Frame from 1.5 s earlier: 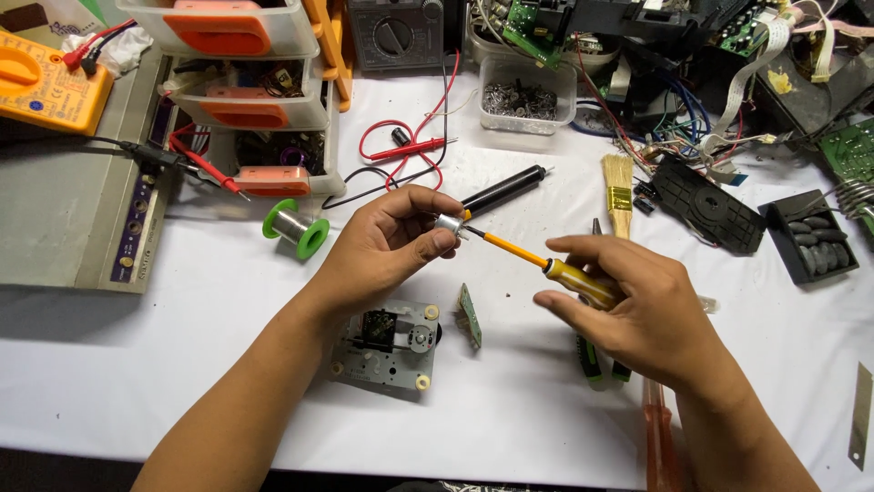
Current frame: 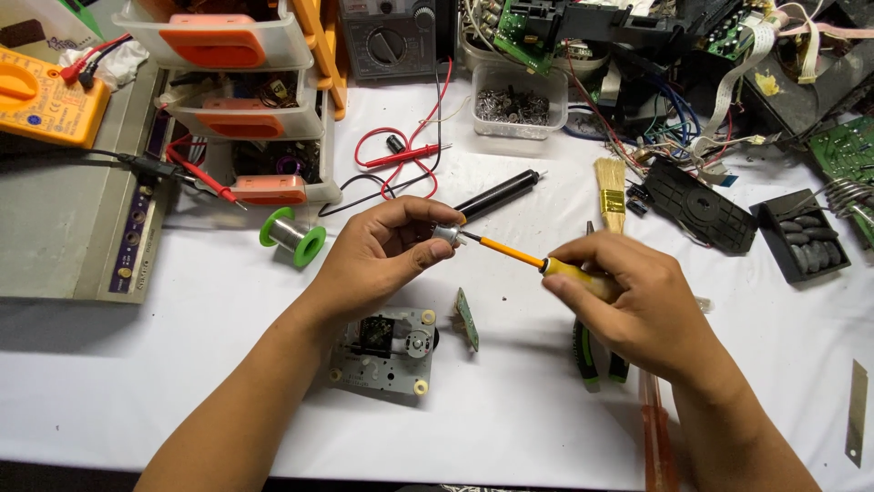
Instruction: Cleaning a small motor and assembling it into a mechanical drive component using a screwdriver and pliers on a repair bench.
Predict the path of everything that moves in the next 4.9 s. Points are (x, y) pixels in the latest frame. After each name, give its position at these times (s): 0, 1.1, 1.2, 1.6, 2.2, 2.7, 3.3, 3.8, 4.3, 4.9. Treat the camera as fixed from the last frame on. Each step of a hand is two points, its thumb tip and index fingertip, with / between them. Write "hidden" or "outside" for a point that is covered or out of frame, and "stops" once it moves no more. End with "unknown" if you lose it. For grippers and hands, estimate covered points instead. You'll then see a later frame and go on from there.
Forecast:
yellow-handled screwdriver: (546, 265) (545, 267) (544, 266) (543, 267) (545, 270) (544, 269) (545, 268) (543, 268) (584, 247) (555, 296)
small silver motor: (447, 234) (445, 234) (445, 234) (445, 235) (446, 236) (447, 236) (447, 236) (446, 236) (445, 225) (497, 287)
left hand: (450, 248)/(458, 223) (448, 246)/(456, 221) (448, 247)/(456, 219) (448, 247)/(456, 220) (450, 248)/(458, 221) (451, 250)/(459, 222) (450, 251)/(458, 221) (449, 251)/(457, 223) (451, 245)/(451, 209) (499, 304)/(507, 271)
right hand: (552, 281)/(554, 268) (541, 294)/(562, 268) (553, 274)/(555, 277) (540, 298)/(549, 254) (539, 298)/(557, 260) (549, 282)/(545, 261) (552, 275)/(554, 281) (542, 291)/(561, 263) (578, 266)/(579, 249) (525, 286)/(520, 286)

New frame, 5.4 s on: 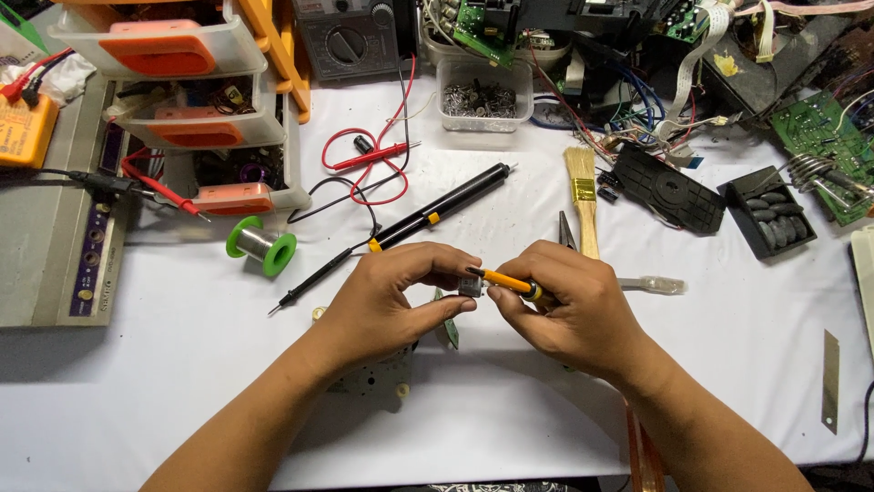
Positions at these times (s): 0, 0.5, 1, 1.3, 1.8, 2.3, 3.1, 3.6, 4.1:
yellow-handled screwdriver: (524, 287) (495, 305) (485, 298) (520, 272) (547, 276) (541, 287) (543, 300) (567, 276) (550, 274)
small silver motor: (470, 286) (404, 213) (413, 229) (426, 243) (467, 283) (469, 290) (470, 289) (457, 278) (436, 281)
left hand: (469, 301)/(474, 271) (408, 236)/(396, 185) (423, 253)/(411, 194) (432, 264)/(427, 208) (469, 301)/(474, 253) (475, 308)/(476, 259) (472, 303)/(477, 254) (469, 299)/(476, 254) (467, 290)/(479, 280)
right hand: (492, 284)/(491, 282) (499, 307)/(491, 294) (502, 309)/(491, 291) (501, 277)/(497, 275) (497, 285)/(492, 282) (490, 288)/(483, 282) (491, 292)/(487, 286) (506, 280)/(502, 275) (490, 283)/(487, 273)

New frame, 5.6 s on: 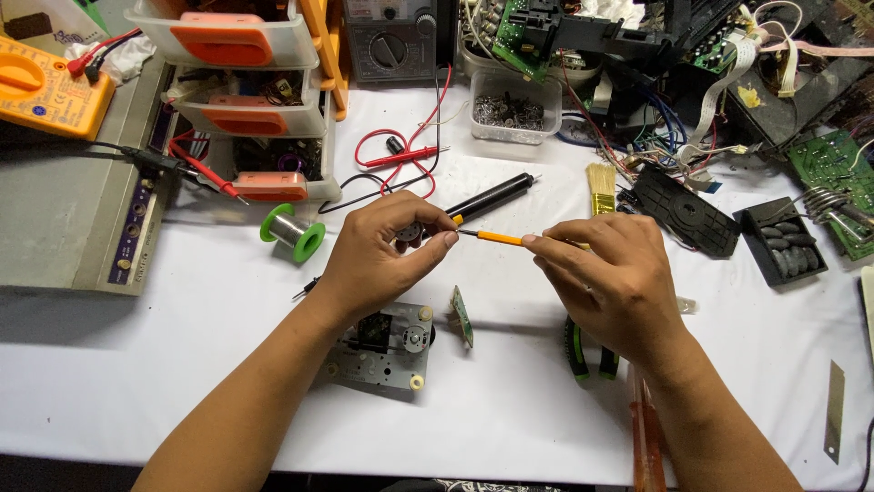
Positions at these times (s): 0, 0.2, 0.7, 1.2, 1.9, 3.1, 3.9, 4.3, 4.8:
yellow-handled screwdriver: (526, 242) (526, 242) (536, 216) (577, 177) (565, 158) (570, 156) (558, 170) stops
small silver motor: (408, 232) (410, 234) (413, 200) (428, 141) (437, 147) (454, 164) stops
left hand: (453, 233)/(454, 224) (454, 234)/(455, 226) (458, 201)/(461, 196) (456, 170)/(461, 120) (448, 166)/(448, 119) (457, 188)/(463, 150) stops
right hand: (541, 251)/(525, 245) (541, 250)/(523, 245) (562, 226)/(534, 222) (568, 187)/(553, 163) (570, 186)/(590, 155) (610, 163)/(635, 148) (586, 176)/(621, 158) (582, 177)/(619, 160) (578, 180)/(616, 162)

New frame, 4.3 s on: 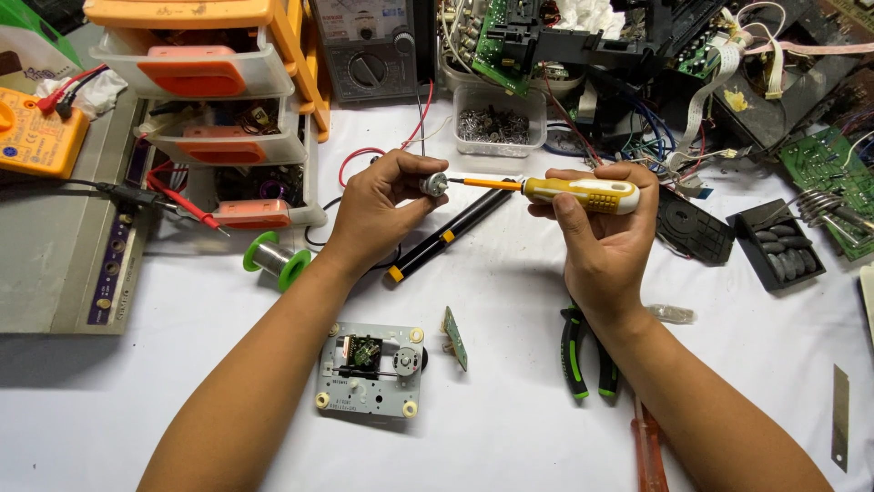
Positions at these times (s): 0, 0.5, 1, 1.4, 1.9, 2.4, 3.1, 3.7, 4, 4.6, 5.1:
yellow-handled screwdriver: (538, 189) (536, 190) (532, 192) (529, 193) (525, 193) (521, 208) (520, 209) (521, 209) (520, 210) (520, 202) (517, 202)
right hand: (564, 196)/(602, 176) (561, 199)/(599, 178) (555, 205)/(595, 180) (549, 207)/(589, 184) (542, 209)/(550, 182) (534, 203)/(531, 218) (529, 208)/(528, 214) (528, 230)/(536, 196) (524, 210)/(524, 210) (528, 218)/(537, 196) (531, 212)/(536, 196)

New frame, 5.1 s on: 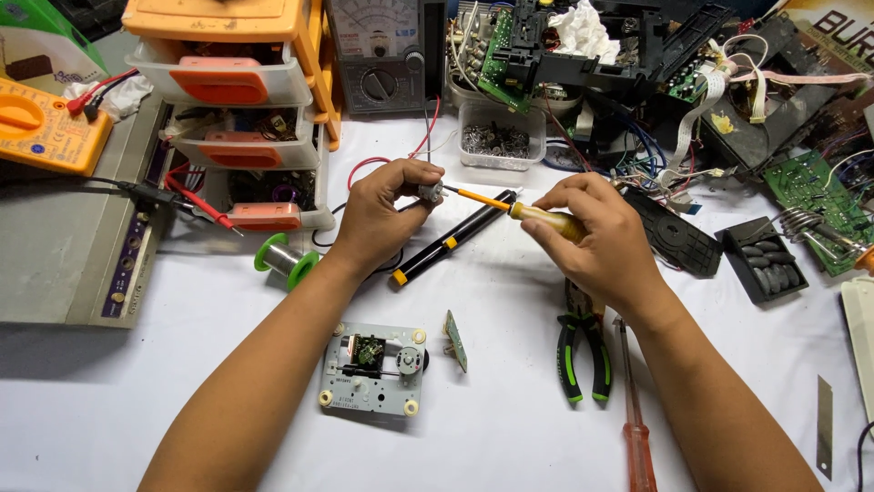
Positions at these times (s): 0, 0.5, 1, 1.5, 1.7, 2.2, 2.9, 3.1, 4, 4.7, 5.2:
yellow-handled screwdriver: (519, 210) (519, 210) (518, 213) (516, 218) (516, 218) (519, 219) (515, 224) (515, 225) (518, 230) (540, 208) (540, 228)
small silver motor: (432, 191) (430, 191) (431, 193) (433, 194) (431, 193) (434, 198) (437, 200) (437, 201) (439, 206) (440, 189) (449, 203)
left hand: (437, 201)/(439, 180) (436, 199)/(439, 180) (436, 201)/(440, 181) (439, 202)/(442, 183) (439, 201)/(441, 182) (440, 205)/(444, 188) (443, 206)/(447, 190) (443, 205)/(448, 192) (444, 207)/(451, 199) (450, 207)/(447, 175) (459, 217)/(462, 183)
right hand: (532, 220)/(537, 205) (528, 219)/(531, 205) (527, 225)/(531, 208) (528, 219)/(530, 219) (522, 239)/(530, 204) (524, 232)/(531, 211) (522, 228)/(526, 222) (520, 232)/(530, 219) (526, 234)/(522, 228) (546, 217)/(548, 206) (542, 220)/(546, 208)

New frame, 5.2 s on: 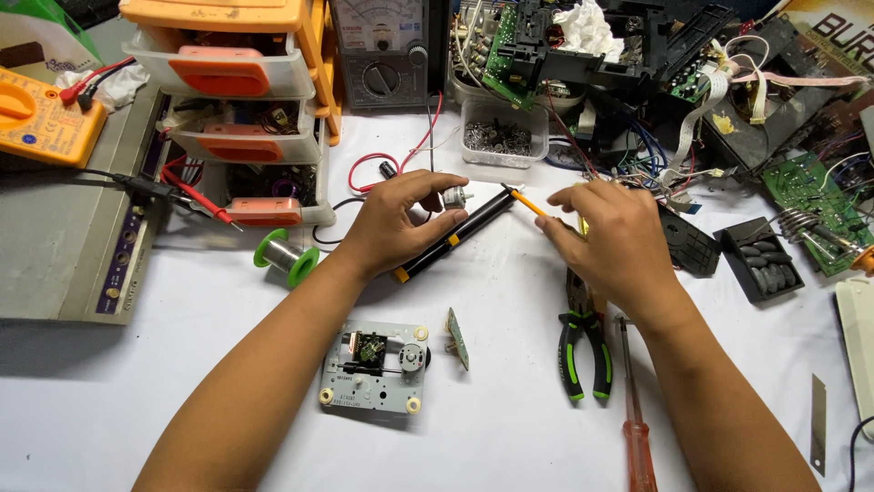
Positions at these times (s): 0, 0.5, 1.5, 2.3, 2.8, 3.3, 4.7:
yellow-handled screwdriver: (552, 223) (575, 231) (575, 231) (575, 231) (575, 231) (575, 231) (573, 222)
small silver motor: (453, 198) (464, 211) (467, 217) (490, 292) stops
grey metal disc drive mechanism: (374, 366) (374, 366) (374, 366) (374, 366) (374, 366) (373, 373) (460, 202)
left hand: (463, 212)/(466, 178) (467, 226)/(469, 193) (469, 226)/(473, 200) (447, 183)/(459, 167) (424, 166)/(433, 135) (423, 171)/(424, 124) (438, 161)/(473, 122)
right hand: (546, 216)/(550, 204) (483, 210)/(484, 207) (467, 230)/(468, 203) (490, 309)/(489, 279) (461, 324)/(443, 259) (400, 423)/(359, 324) (566, 230)/(570, 204)

